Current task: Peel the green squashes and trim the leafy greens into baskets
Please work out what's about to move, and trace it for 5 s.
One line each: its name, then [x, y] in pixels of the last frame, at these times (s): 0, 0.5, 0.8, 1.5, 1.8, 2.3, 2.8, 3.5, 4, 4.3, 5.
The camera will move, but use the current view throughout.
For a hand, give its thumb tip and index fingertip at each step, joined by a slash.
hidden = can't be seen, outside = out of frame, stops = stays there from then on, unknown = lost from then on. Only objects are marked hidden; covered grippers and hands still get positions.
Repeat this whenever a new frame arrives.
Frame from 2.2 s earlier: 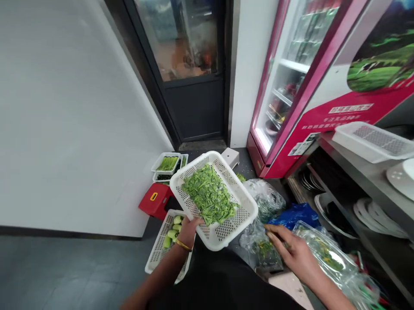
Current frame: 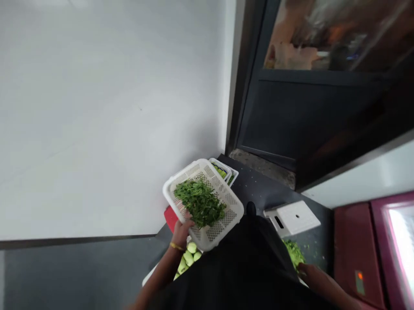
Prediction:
white perforated basket of leafy greens: [203, 204] [236, 147] [244, 137] [249, 166] [251, 175] [226, 196] [246, 201] [297, 223] [298, 228] stops
left hand: [194, 224]/[193, 220] [234, 160]/[231, 161] [240, 148]/[237, 148] unknown

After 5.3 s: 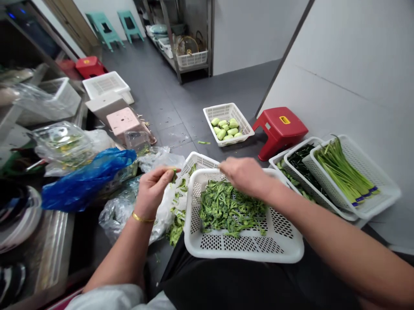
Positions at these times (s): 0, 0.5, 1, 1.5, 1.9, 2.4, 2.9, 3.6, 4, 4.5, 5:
left hand: [173, 171]/[179, 173] [225, 235]/[227, 240] [215, 195]/[219, 197] [229, 199]/[228, 199] [233, 188]/[226, 200] [224, 207]/[220, 213] [198, 186]/[192, 202] [216, 193]/[219, 187] [220, 185]/[214, 196] [220, 191]/[218, 200] [210, 202]/[217, 203]
right hand: [224, 169]/[219, 170] [260, 197]/[250, 195] [234, 196]/[233, 201] [234, 192]/[233, 194] [238, 196]/[235, 201] [220, 211]/[235, 226] [209, 225]/[222, 229] [225, 187]/[226, 187] [221, 190]/[230, 195] [218, 141]/[213, 156] [233, 219]/[230, 221]

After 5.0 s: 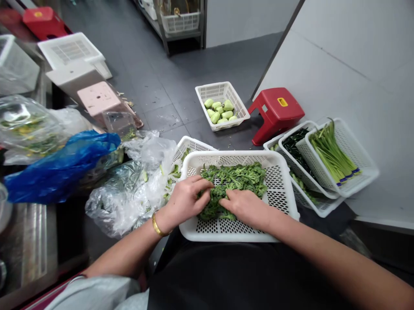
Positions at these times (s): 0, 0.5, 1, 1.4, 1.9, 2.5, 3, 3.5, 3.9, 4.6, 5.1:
left hand: [208, 189]/[214, 189] [240, 191]/[241, 186] [236, 198]/[230, 201] [230, 186]/[235, 188] [207, 210]/[210, 218] [220, 205]/[212, 209] [244, 194]/[238, 192] [235, 180]/[228, 192] [224, 190]/[213, 203] [245, 211]/[243, 210] [246, 209]/[246, 217]
right hand: [231, 204]/[227, 206] [239, 185]/[239, 191] [239, 194]/[244, 198] [236, 174]/[240, 195] [266, 140]/[256, 145] [248, 207]/[254, 209] [249, 192]/[252, 195] [239, 174]/[245, 189] [224, 185]/[232, 200] [271, 210]/[266, 207] [248, 209]/[254, 216]

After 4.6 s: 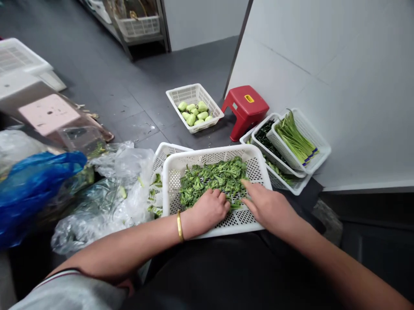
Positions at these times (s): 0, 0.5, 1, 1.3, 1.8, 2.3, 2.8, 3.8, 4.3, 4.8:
left hand: [224, 207]/[222, 207] [218, 206]/[219, 213] [214, 174]/[209, 189] [213, 175]/[206, 186] [220, 226]/[209, 230] [213, 228]/[214, 230] [213, 192]/[213, 196] [196, 173]/[197, 180] [184, 187]/[176, 207] [206, 210]/[209, 204]
right hand: [243, 201]/[240, 199] [221, 206]/[229, 210] [211, 182]/[215, 190] [205, 181]/[211, 179] [226, 209]/[234, 216] [229, 175]/[231, 178] [215, 192]/[217, 193] [195, 168]/[209, 181] [209, 159]/[214, 175] [231, 186]/[234, 187]

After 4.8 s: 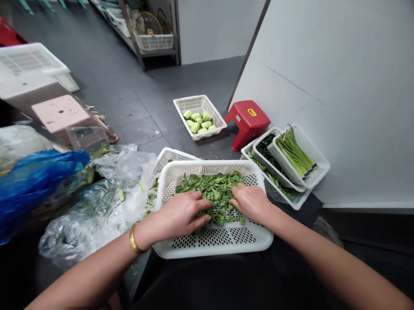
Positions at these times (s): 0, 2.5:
left hand: [210, 217]/[213, 211] [196, 194]/[197, 193]

